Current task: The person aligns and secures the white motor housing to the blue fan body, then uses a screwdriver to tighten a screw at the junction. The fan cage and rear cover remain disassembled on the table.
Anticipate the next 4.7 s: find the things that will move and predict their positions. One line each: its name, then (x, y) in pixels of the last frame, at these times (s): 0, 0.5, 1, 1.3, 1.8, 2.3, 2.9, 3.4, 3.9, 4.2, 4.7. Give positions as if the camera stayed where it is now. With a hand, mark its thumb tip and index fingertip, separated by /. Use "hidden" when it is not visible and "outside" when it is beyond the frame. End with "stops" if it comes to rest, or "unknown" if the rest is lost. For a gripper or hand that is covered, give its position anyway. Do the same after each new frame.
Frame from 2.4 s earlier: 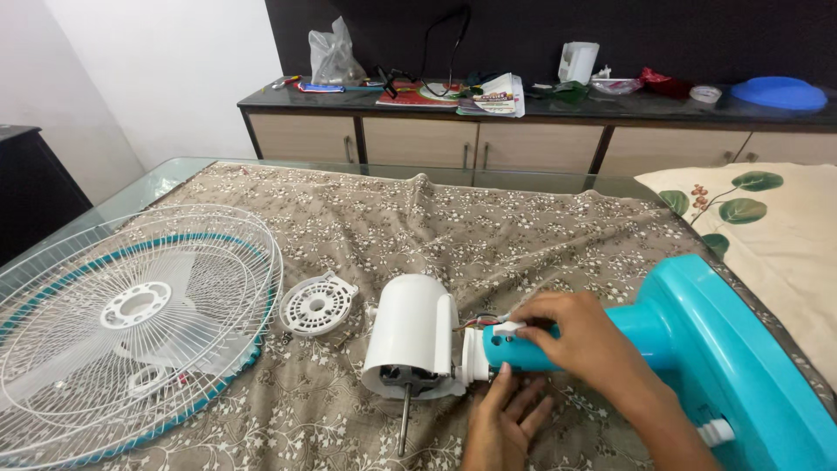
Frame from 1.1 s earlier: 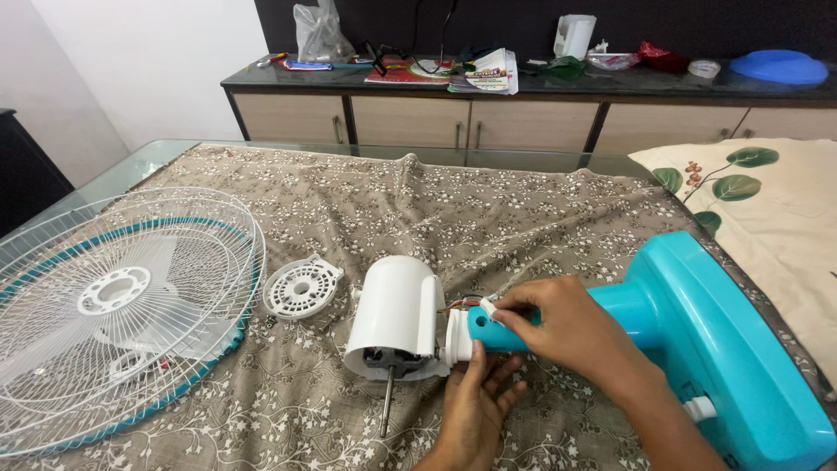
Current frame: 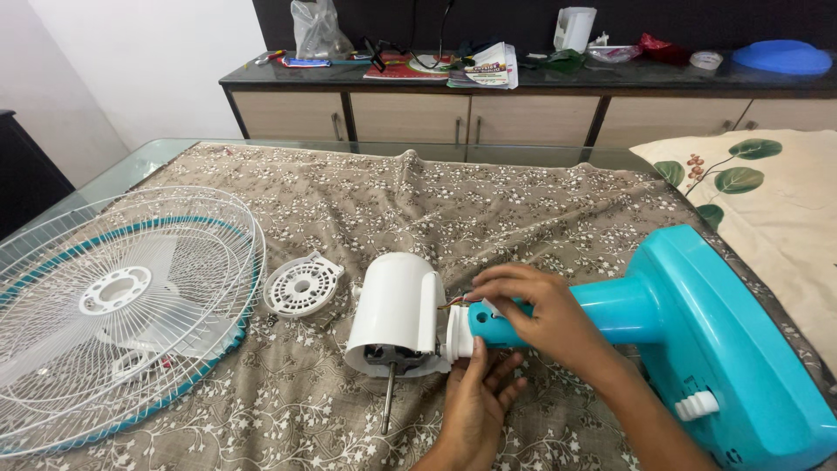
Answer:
right hand: (488, 303)/(468, 296) (483, 301)/(481, 281) (481, 305)/(474, 279) (479, 302)/(469, 284) (485, 303)/(483, 281) (492, 296)/(480, 269) (489, 300)/(462, 274) (505, 292)/(481, 267) (505, 277)/(484, 254) (498, 281)/(480, 254) (501, 274)/(483, 258)

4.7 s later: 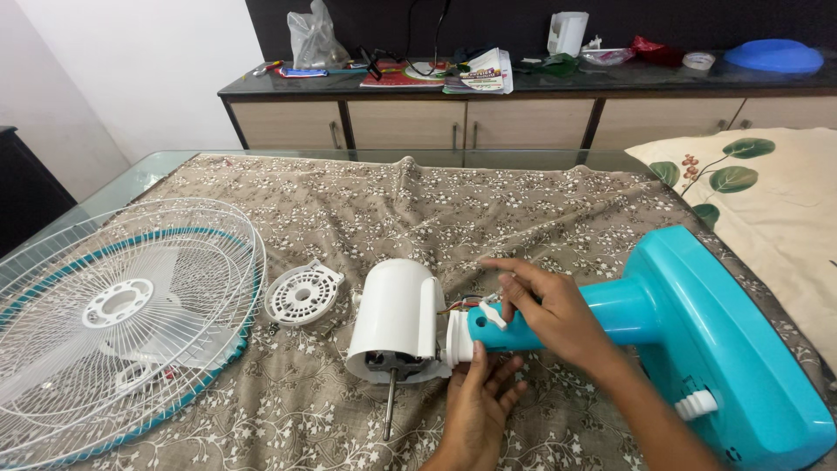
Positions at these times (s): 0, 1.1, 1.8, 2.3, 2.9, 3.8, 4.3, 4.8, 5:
left hand: (474, 344)/(491, 344) (473, 342)/(493, 342) (476, 345)/(493, 344) (472, 342)/(496, 340) (459, 334)/(506, 332) stops
right hand: (500, 279)/(481, 263) (494, 289)/(471, 265) (495, 288)/(473, 266) (495, 286)/(484, 270) (501, 286)/(484, 279) (486, 311)/(465, 292) (490, 304)/(481, 279) (501, 283)/(483, 264) (498, 287)/(483, 273)

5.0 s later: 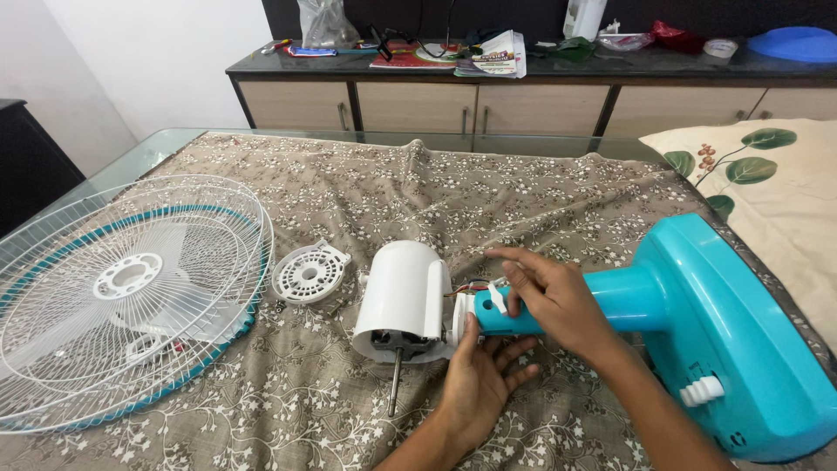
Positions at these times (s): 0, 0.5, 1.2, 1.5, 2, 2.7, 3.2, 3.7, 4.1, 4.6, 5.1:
right hand: (503, 268)/(489, 255) (509, 261)/(485, 246) (500, 269)/(475, 256) (503, 269)/(473, 257) (508, 260)/(486, 258) (515, 255)/(491, 249) (503, 269)/(476, 255) (510, 259)/(490, 255) (503, 270)/(475, 258) (508, 261)/(491, 256) (503, 270)/(476, 256)

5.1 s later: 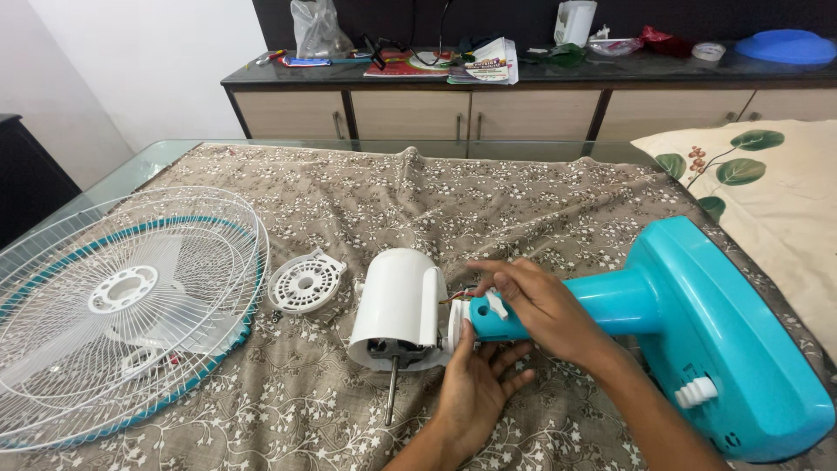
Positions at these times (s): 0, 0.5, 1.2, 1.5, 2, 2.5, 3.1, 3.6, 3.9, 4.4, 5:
left hand: (463, 320)/(509, 323) (463, 319)/(511, 324) (500, 344)/(523, 374) (506, 348)/(480, 310) (522, 362)/(482, 300) (515, 359)/(483, 310) (514, 362)/(483, 310) (512, 364)/(481, 310) (520, 368)/(486, 307) (511, 361)/(479, 304) (512, 361)/(476, 304)
right hand: (497, 277)/(470, 264) (500, 270)/(480, 266) (495, 290)/(483, 271) (502, 300)/(483, 273) (500, 300)/(480, 271) (493, 306)/(482, 272) (496, 298)/(479, 261) (494, 303)/(482, 265) (492, 292)/(475, 259) (490, 302)/(480, 267) (495, 294)/(483, 260)

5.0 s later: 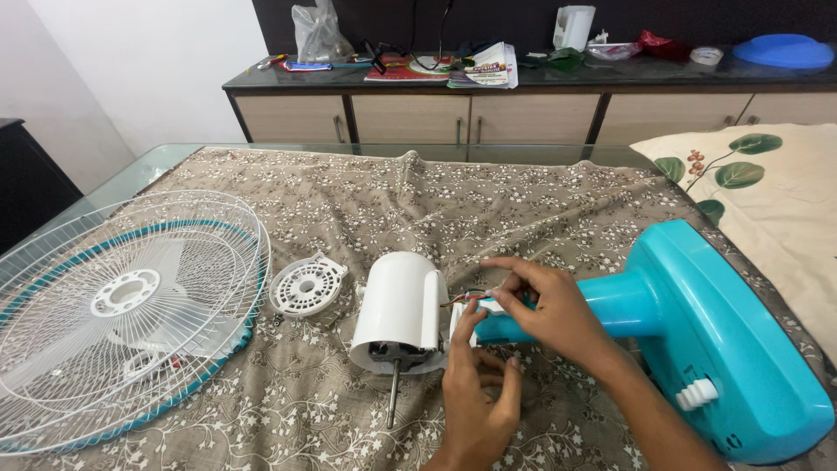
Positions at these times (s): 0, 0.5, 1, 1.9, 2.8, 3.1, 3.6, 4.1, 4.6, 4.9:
right hand: (495, 295)/(483, 261) (490, 296)/(479, 258) (497, 299)/(485, 259) (501, 298)/(485, 254) (494, 298)/(485, 260) (493, 302)/(483, 264) (489, 298)/(474, 263) (496, 301)/(487, 271) (487, 297)/(467, 269) (492, 298)/(482, 267)

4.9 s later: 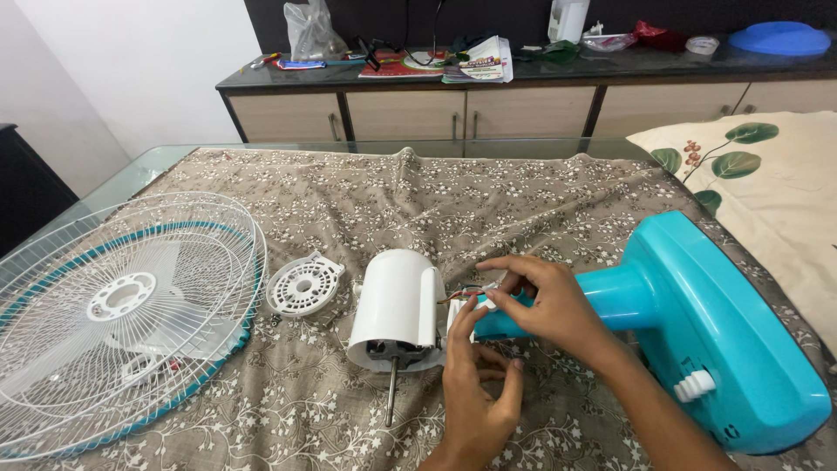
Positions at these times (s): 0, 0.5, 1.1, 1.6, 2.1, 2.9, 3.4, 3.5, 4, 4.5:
left hand: (515, 365)/(481, 307) (518, 371)/(486, 307) (514, 367)/(482, 308) (523, 372)/(487, 304) (514, 366)/(482, 306) (516, 369)/(481, 304) (521, 371)/(482, 301) (524, 375)/(484, 301) (497, 350)/(473, 302) (498, 351)/(479, 303)
right hand: (491, 295)/(480, 265) (489, 296)/(475, 265) (496, 295)/(482, 267) (492, 295)/(473, 265) (496, 298)/(477, 269) (492, 304)/(477, 261) (488, 297)/(479, 269) (489, 298)/(478, 275) (500, 312)/(488, 294) (499, 327)/(489, 299)

